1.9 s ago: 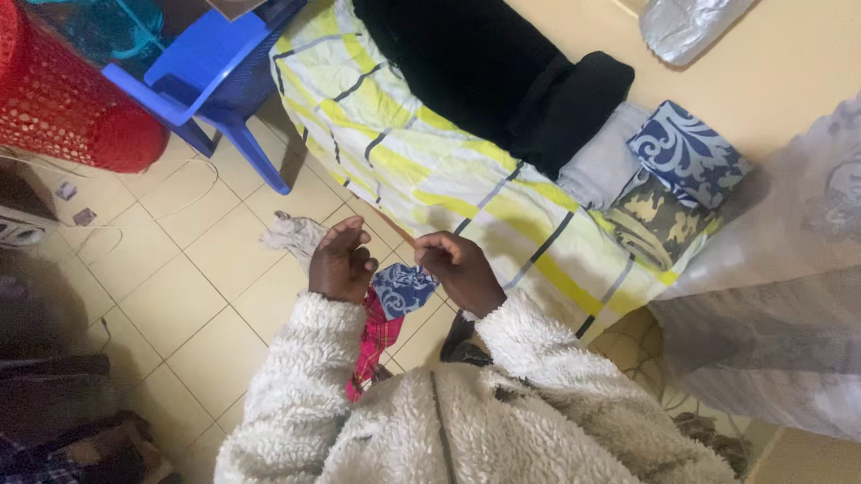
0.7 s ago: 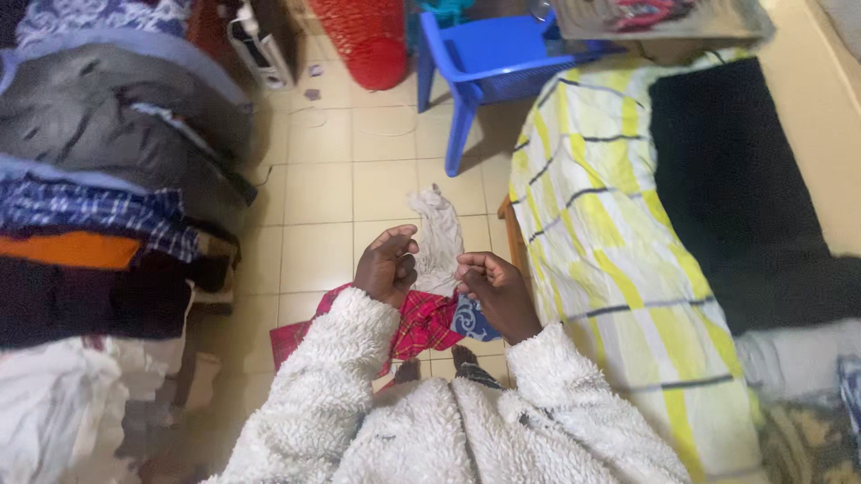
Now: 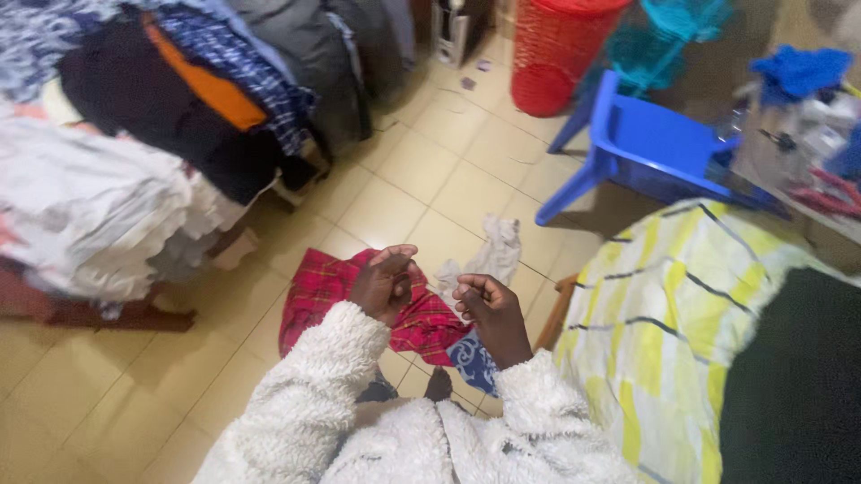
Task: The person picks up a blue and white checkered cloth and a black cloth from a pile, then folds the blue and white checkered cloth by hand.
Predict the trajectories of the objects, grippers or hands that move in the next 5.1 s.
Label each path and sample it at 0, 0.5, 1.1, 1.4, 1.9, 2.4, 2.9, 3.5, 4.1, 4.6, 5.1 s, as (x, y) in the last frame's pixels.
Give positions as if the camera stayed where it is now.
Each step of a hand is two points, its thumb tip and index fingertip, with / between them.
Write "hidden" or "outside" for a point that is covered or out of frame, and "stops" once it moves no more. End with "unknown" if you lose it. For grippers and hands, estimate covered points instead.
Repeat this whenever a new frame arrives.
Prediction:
left hand: (406, 255)/(409, 250) (283, 249)/(288, 243) (201, 218)/(211, 213) (158, 210)/(166, 207) (130, 178)/(135, 176) (134, 114)/(137, 114) (128, 71)/(133, 72) (100, 41)/(125, 46) outside/(66, 0) outside outside
right hand: (464, 289)/(459, 281) (356, 263)/(354, 261) (273, 232)/(278, 232) (243, 223)/(250, 221) (222, 173)/(226, 176) (224, 94)/(229, 100) (229, 49)/(233, 58) (226, 24)/(229, 34) outside/(170, 3) outside outside/(177, 2)

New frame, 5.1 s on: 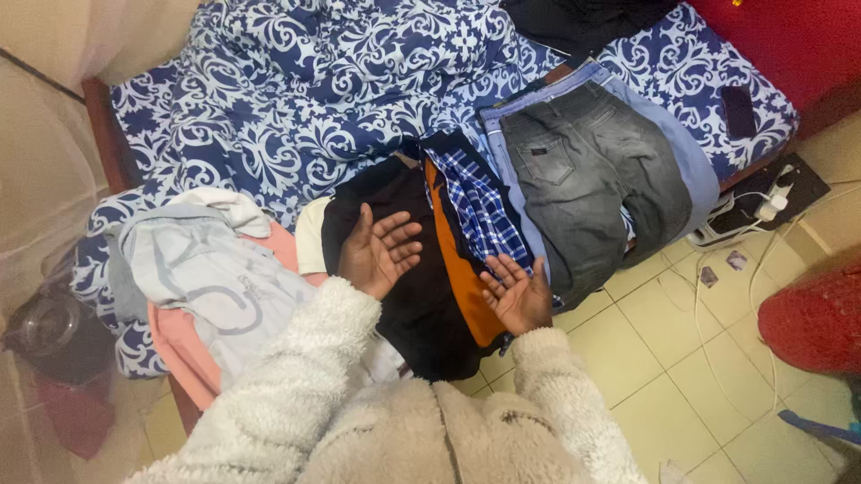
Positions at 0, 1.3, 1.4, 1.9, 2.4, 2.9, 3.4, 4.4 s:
blue and white checkered garment with orange lining and dark trim: (478, 229) (478, 229) (478, 229) (468, 225) (480, 246) (476, 254) (497, 289) (557, 394)
left hand: (359, 208)/(405, 217) (340, 189)/(393, 193) (360, 188)/(409, 193) (445, 224)/(460, 238) (457, 237)/(460, 236) (482, 302)/(498, 281) (507, 316)/(503, 292) outside/(647, 466)
right hand: (543, 259)/(501, 256) (515, 239)/(483, 251) (523, 236)/(488, 247) (514, 248)/(475, 264) (556, 305)/(527, 331) (624, 359)/(609, 376) outside outside

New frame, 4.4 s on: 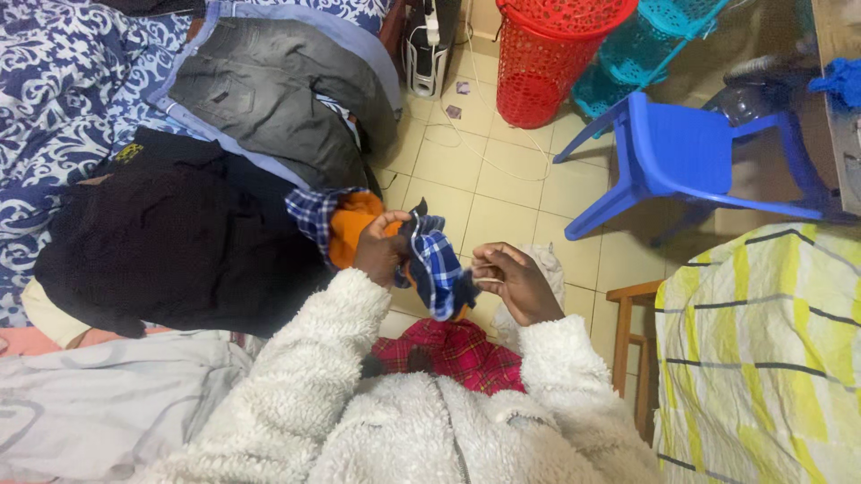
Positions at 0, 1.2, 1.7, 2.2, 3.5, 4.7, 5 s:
blue and white checkered garment with orange lining and dark trim: (404, 249) (456, 348) (473, 381) (490, 359) (506, 338) (481, 313) (479, 315)
left hand: (407, 243)/(407, 216) (444, 315)/(446, 294) (486, 347)/(495, 338) (494, 316)/(493, 317) (477, 302)/(477, 308) (471, 265)/(482, 268) (461, 261)/(472, 267)
right hand: (494, 250)/(480, 256) (493, 344)/(486, 338) (526, 390)/(529, 396) (523, 354)/(523, 343) (593, 326)/(585, 314) (529, 344)/(540, 337) (531, 328)/(544, 340)

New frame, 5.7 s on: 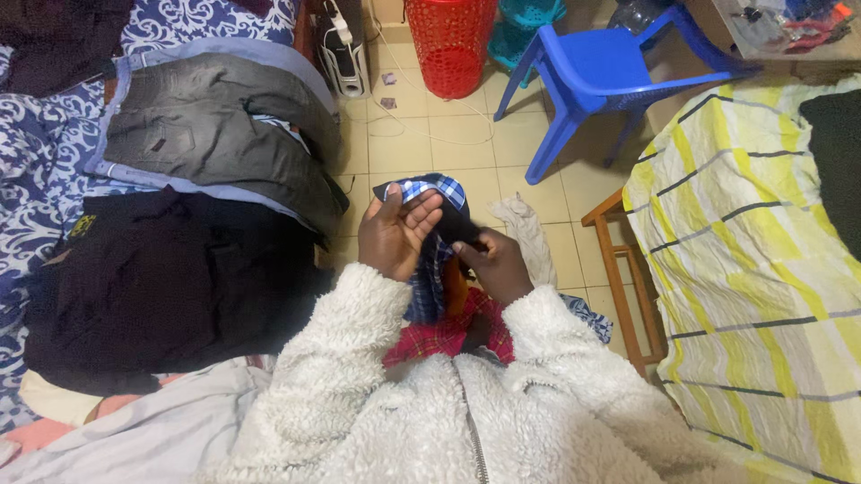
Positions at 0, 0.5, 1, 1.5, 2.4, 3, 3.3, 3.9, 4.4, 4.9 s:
blue and white checkered garment with orange lining and dark trim: (435, 249) (427, 271) (432, 297) (419, 283) (466, 271) (489, 249) (494, 255) (490, 259) (497, 254) (504, 265)
left hand: (392, 185)/(408, 186) (420, 209)/(405, 195) (443, 241)/(436, 235) (450, 268)/(442, 259) (479, 247)/(477, 246) (491, 246)/(490, 247) (503, 232)/(504, 233) (507, 227)/(511, 227) (518, 229)/(518, 227) (522, 238)/(524, 240)
right hand: (456, 246)/(462, 249) (448, 258)/(457, 258) (457, 262)/(456, 265) (453, 259)/(449, 253) (508, 243)/(510, 230) (524, 238)/(525, 219) (530, 228)/(534, 220) (531, 224)/(536, 216) (532, 235)/(539, 221) (539, 233)/(544, 223)

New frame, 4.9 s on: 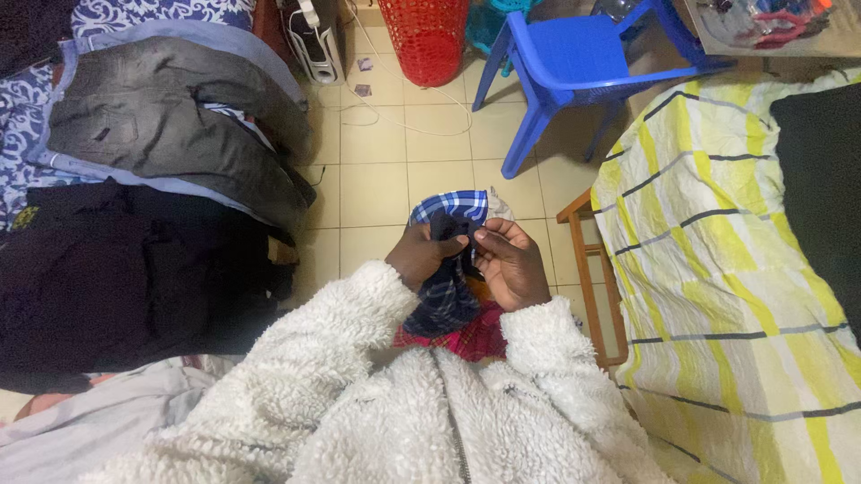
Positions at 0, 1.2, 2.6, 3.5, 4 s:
right hand: (483, 235)/(490, 224) (473, 245)/(483, 230) (457, 243)/(470, 233) (472, 244)/(482, 225) (463, 243)/(472, 230)

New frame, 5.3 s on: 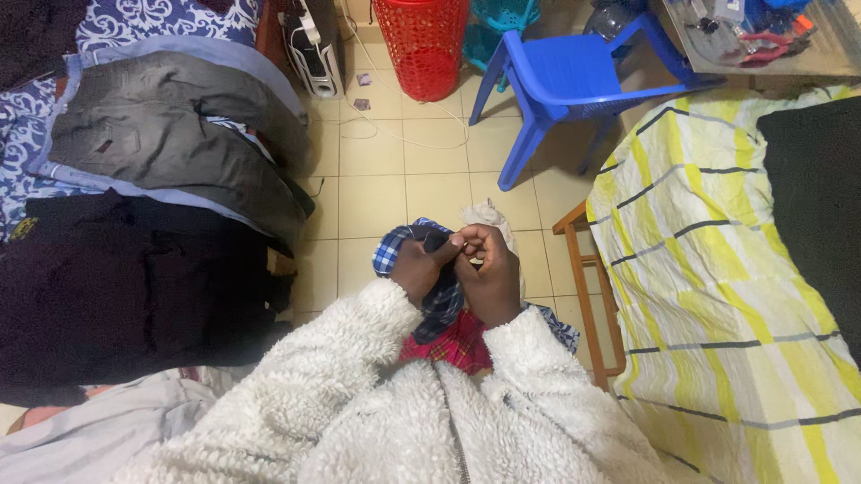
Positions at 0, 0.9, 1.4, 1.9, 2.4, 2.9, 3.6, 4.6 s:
blue and white checkered garment with orange lining and dark trim: (433, 280) (433, 280) (429, 277) (432, 275) (425, 278) (437, 282) (438, 255) (458, 273)
left hand: (459, 240)/(462, 251) (446, 239)/(448, 252) (451, 239)/(447, 256) (448, 224)/(449, 240) (440, 220)/(441, 231) (388, 203)/(371, 198) (461, 279)/(440, 263) (456, 255)/(452, 260)
right hand: (455, 251)/(463, 234) (451, 260)/(459, 257) (462, 244)/(461, 241) (462, 253)/(463, 230) (454, 259)/(450, 250) (473, 247)/(467, 243) (479, 243)/(474, 243) (487, 237)/(482, 234)

